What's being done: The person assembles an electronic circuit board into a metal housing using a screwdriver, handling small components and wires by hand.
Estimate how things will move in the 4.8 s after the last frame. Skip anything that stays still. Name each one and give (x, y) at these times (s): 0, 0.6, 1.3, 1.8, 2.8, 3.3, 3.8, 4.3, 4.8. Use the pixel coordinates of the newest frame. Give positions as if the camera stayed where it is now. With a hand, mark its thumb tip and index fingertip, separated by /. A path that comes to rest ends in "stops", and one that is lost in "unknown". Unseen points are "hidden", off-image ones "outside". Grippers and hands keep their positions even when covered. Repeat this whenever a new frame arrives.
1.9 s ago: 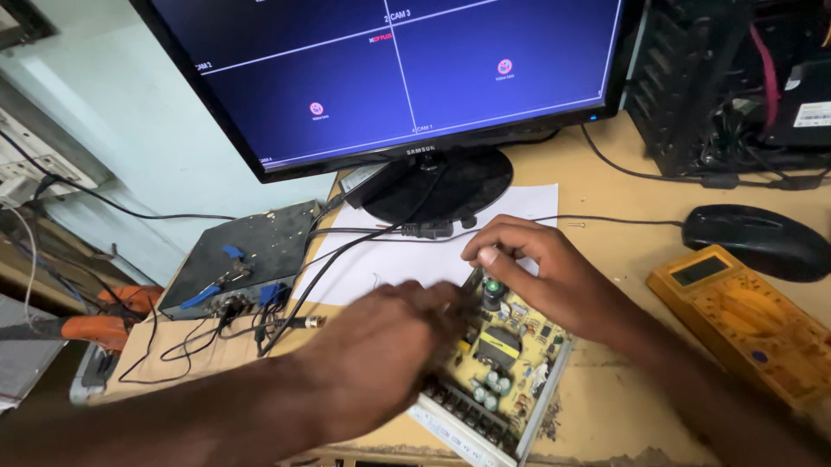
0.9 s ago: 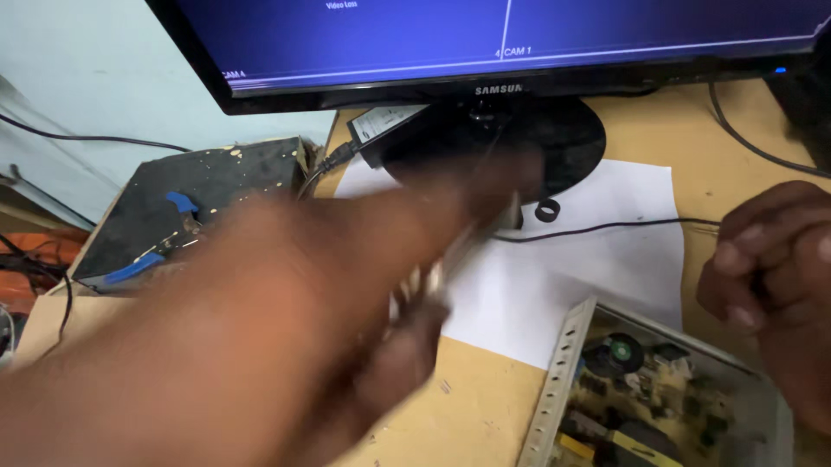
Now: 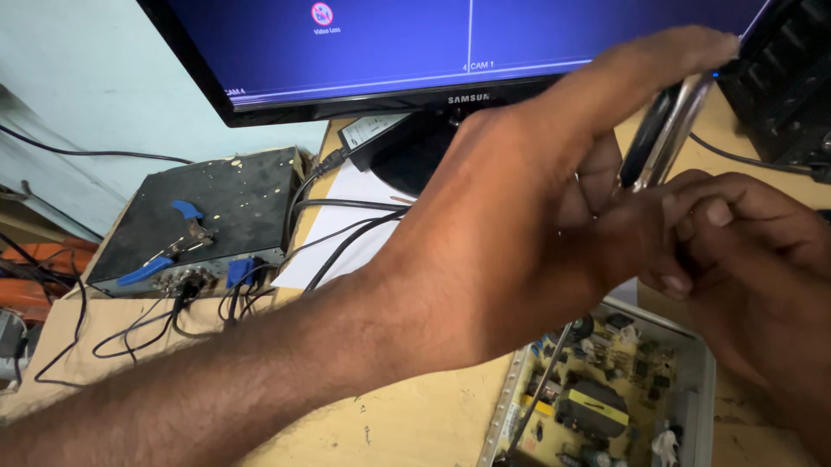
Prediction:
long screwdriver with black and chrome handle: (626, 208) (627, 209) (630, 216) (631, 218) (648, 296) (601, 416) hidden hidden hidden
left hand: (646, 235)/(702, 33) (627, 237)/(698, 51) (623, 256)/(703, 54) (624, 262)/(703, 65) (616, 327)/(667, 158) (597, 450)/(635, 221) unknown
right hand: (713, 210)/(670, 210) (707, 210)/(667, 220) (704, 209)/(672, 232) (705, 212)/(673, 220) (689, 215)/(665, 218) (716, 179)/(680, 182) (786, 143)/(758, 144) (674, 238)/(674, 228) (675, 240)/(675, 229)

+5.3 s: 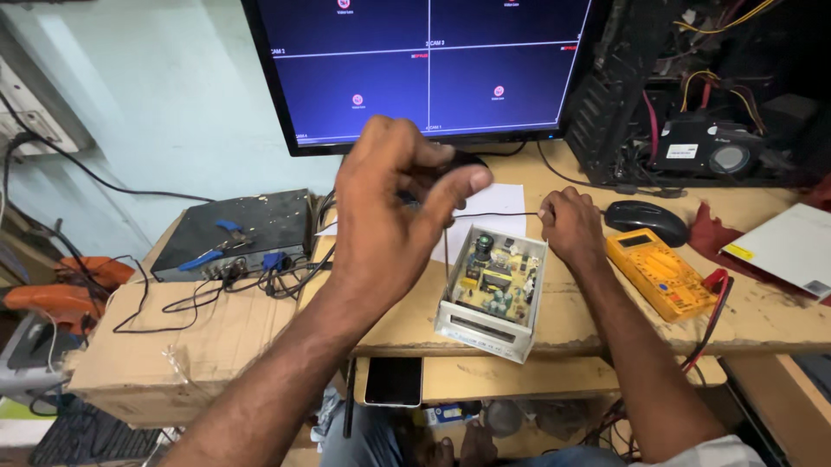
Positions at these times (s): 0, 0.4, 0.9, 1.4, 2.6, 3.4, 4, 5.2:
long screwdriver with black and chrome handle: (445, 223) (450, 229) (451, 226) (444, 237) (449, 245) (454, 246) (456, 244) hidden
metal housing with circuit board: (493, 292) (493, 292) (493, 292) (497, 293) (499, 296) (501, 295) (499, 294) (475, 293)
left hand: (477, 171)/(447, 166) (479, 180)/(468, 158) (481, 197)/(460, 175) (476, 180)/(453, 173) (464, 180)/(457, 173) (483, 179)/(456, 168) (472, 186)/(456, 170) (418, 331)/(435, 313)
right hand: (543, 213)/(546, 210) (542, 214)/(545, 211) (552, 201)/(553, 202) (555, 222)/(554, 223) (559, 224)/(560, 224) (560, 223)/(559, 223) (559, 223)/(558, 224) (545, 268)/(545, 269)

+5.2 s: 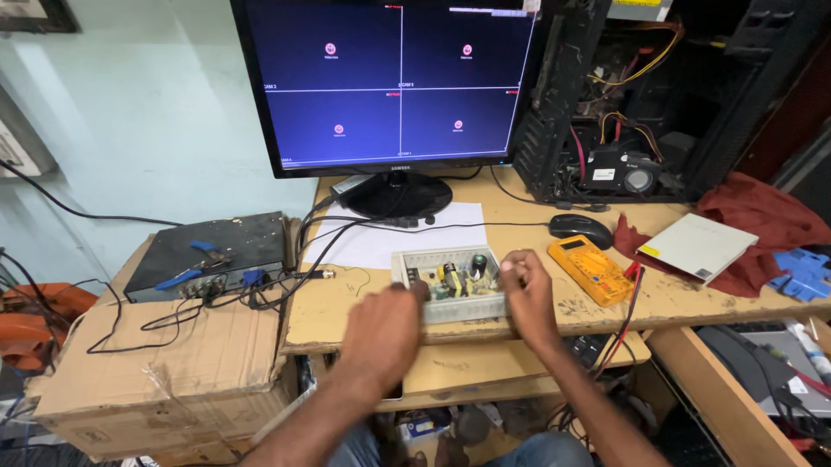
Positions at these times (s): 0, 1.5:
left hand: (404, 316)/(417, 301) (409, 295)/(426, 282)
right hand: (505, 265)/(504, 267) (456, 275)/(461, 270)

